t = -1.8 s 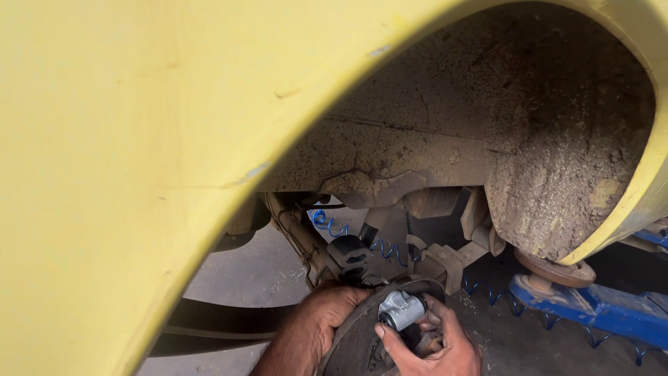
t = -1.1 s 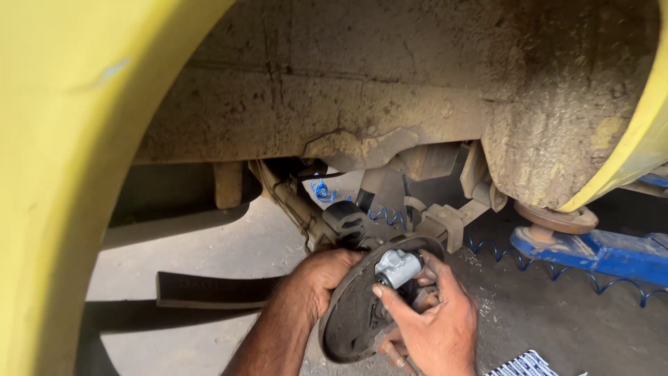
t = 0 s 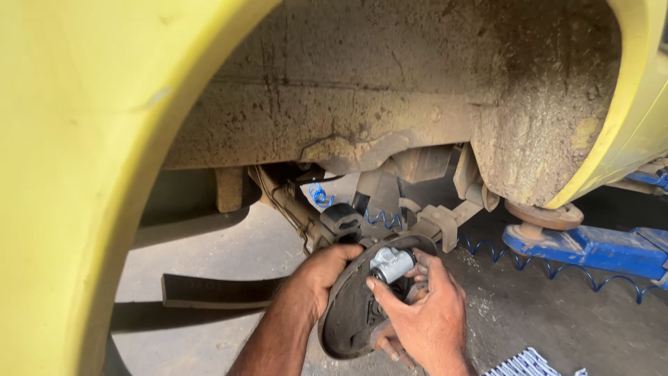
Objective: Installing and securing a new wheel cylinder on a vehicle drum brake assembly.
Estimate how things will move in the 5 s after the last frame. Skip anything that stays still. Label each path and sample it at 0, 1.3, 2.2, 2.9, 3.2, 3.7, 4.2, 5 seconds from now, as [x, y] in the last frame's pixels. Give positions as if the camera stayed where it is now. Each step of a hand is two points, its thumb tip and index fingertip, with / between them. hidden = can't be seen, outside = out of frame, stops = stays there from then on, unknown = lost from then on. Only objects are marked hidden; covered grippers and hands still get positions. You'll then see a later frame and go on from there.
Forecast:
silver wheel cylinder: [391, 265] [390, 267] [393, 267] [405, 270] stops
left hand: [368, 253]/[381, 264] [368, 254]/[382, 264] [354, 257]/[387, 240] [371, 271]/[383, 258] [359, 266]/[374, 250] [364, 274]/[380, 255] stops
right hand: [371, 282]/[412, 253] [371, 289]/[408, 260] [375, 289]/[414, 256] [385, 291]/[423, 256] [382, 291]/[421, 255] [379, 291]/[418, 265] [381, 293]/[420, 266] [379, 290]/[420, 270]

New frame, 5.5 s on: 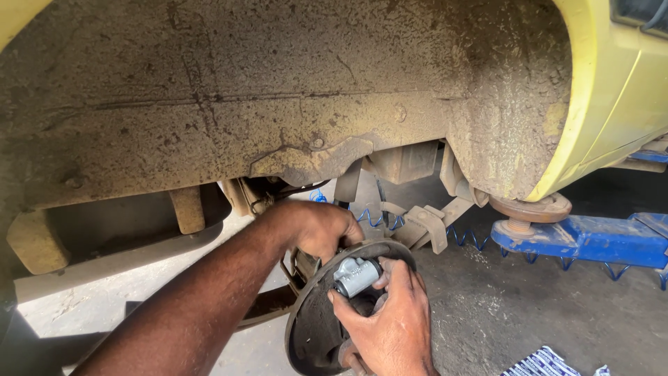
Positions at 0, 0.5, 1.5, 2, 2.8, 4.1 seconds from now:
left hand: [330, 280]/[344, 259] [330, 282]/[349, 261] [330, 276]/[348, 259] [329, 265]/[346, 250] [336, 261]/[340, 247] [282, 276]/[291, 283]
right hand: [334, 299]/[376, 266] [335, 299]/[378, 269] [337, 298]/[379, 266] [337, 297]/[377, 273] [323, 309]/[368, 276] unknown

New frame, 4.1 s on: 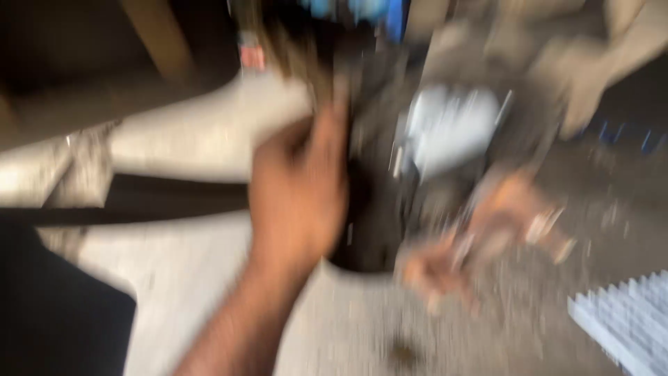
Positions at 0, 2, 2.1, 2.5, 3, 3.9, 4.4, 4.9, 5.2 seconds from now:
silver wheel cylinder: [451, 131] [451, 131] [451, 131] [452, 108] [473, 70] [452, 90] [436, 100] stops
left hand: [334, 112]/[345, 136] [330, 182]/[336, 164] [327, 157]/[334, 141] [369, 87]/[383, 90] [338, 93]/[353, 90] [395, 103]/[410, 126] [381, 104]/[399, 119] [385, 116]/[403, 125] [383, 101]/[402, 120]

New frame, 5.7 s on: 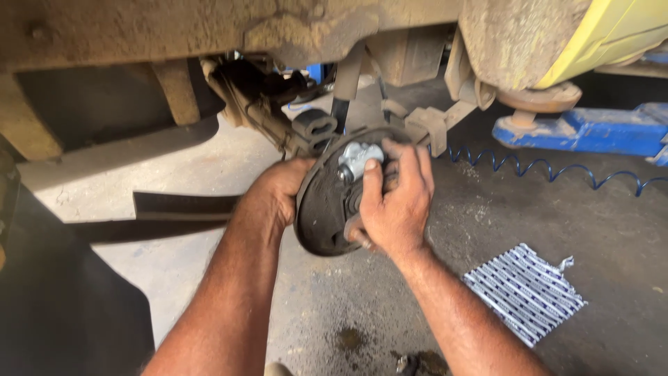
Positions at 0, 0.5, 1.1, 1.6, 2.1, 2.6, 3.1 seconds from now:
left hand: [329, 166]/[345, 172] [326, 171]/[341, 176] [326, 162]/[342, 170] [329, 181]/[339, 178] [326, 181]/[338, 182] [323, 170]/[338, 178] [322, 176]/[337, 177]
right hand: [370, 165]/[385, 147] [342, 175]/[387, 137] [339, 170]/[383, 134] [340, 176]/[384, 138] [338, 178]/[383, 142] stops

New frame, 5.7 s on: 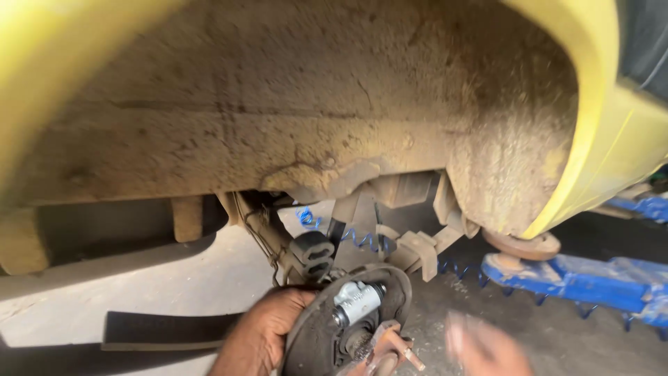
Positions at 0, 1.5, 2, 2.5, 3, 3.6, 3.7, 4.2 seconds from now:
silver wheel cylinder: [358, 303] [360, 309] [356, 316] stops
left hand: [329, 306]/[341, 313] [351, 315]/[342, 301] [339, 318]/[308, 307] [336, 317]/[301, 309] [345, 316]/[305, 311] [345, 326]/[332, 314] [345, 327]/[332, 314] [346, 320]/[318, 314]
right hand: [473, 293]/[470, 284] [361, 284]/[349, 290] [358, 291]/[351, 298] [353, 303]/[345, 307] [359, 292]/[349, 302] [349, 299]/[342, 302] [350, 293]/[341, 295] [346, 295]/[336, 299]

